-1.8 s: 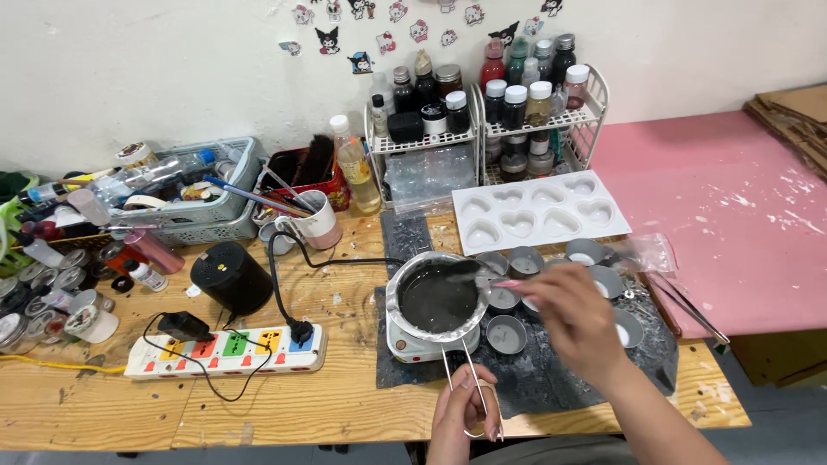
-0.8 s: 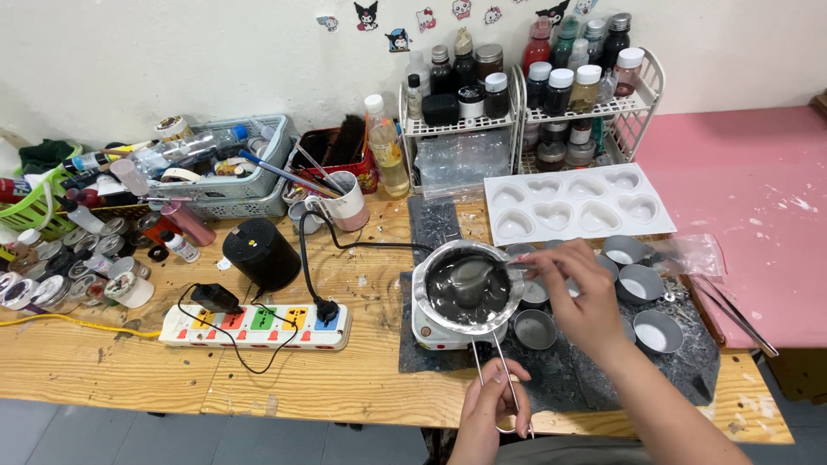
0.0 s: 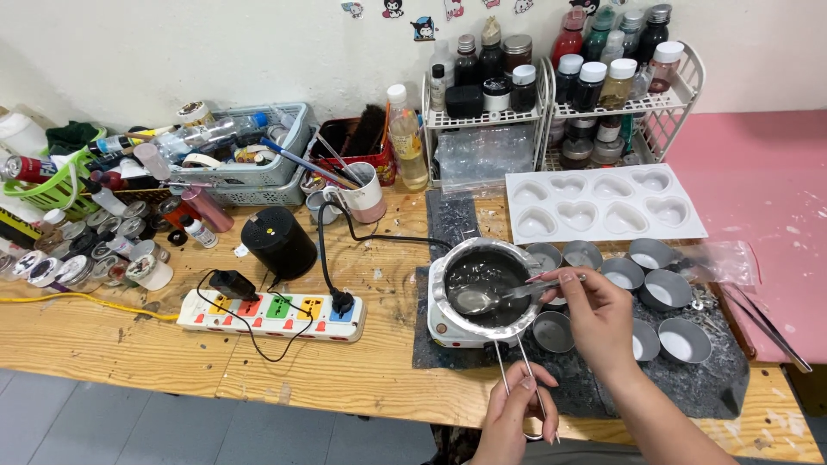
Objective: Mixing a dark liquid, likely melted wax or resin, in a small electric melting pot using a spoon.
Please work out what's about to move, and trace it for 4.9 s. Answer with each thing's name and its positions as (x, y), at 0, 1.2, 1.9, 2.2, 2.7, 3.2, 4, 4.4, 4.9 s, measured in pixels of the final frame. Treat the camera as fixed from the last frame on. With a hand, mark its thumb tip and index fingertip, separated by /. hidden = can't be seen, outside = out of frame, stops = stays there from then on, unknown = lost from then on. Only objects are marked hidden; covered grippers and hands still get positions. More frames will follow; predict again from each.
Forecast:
metal spoon: (514, 292) (514, 295) (533, 294) (521, 293) (533, 279) (537, 297) (533, 282) (519, 305) (516, 320)
right hand: (563, 276)/(546, 277) (563, 278)/(545, 279) (552, 288)/(537, 286) (566, 275)/(548, 276) (564, 284)/(554, 273) (551, 293)/(538, 293) (585, 271)/(567, 271) (562, 307)/(551, 299) (554, 340)/(552, 334)

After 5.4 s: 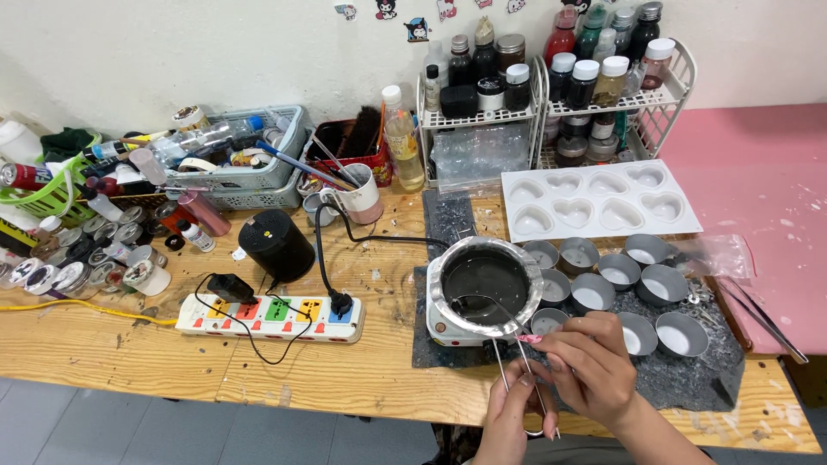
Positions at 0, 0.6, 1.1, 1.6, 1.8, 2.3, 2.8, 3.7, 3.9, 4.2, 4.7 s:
metal spoon: (509, 322) (513, 327) (516, 323) (782, 292) (768, 314) (654, 277) (526, 286) (535, 301) (528, 301) (527, 306) (501, 291)
right hand: (546, 349)/(545, 342) (545, 356)/(546, 348) (547, 357)/(546, 348) outside (786, 353)/(781, 347) (734, 311)/(711, 303) (539, 304)/(528, 285) (550, 322)/(545, 288) (549, 322)/(545, 286) (541, 314)/(534, 292) (527, 297)/(518, 276)

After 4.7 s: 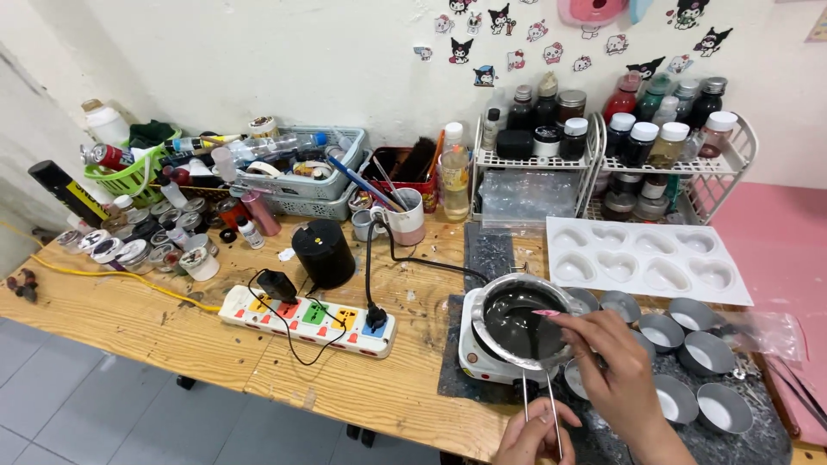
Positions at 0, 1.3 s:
left hand: (548, 408)/(572, 422) (532, 396)/(562, 407)
right hand: (566, 335)/(559, 314) (559, 320)/(551, 301)

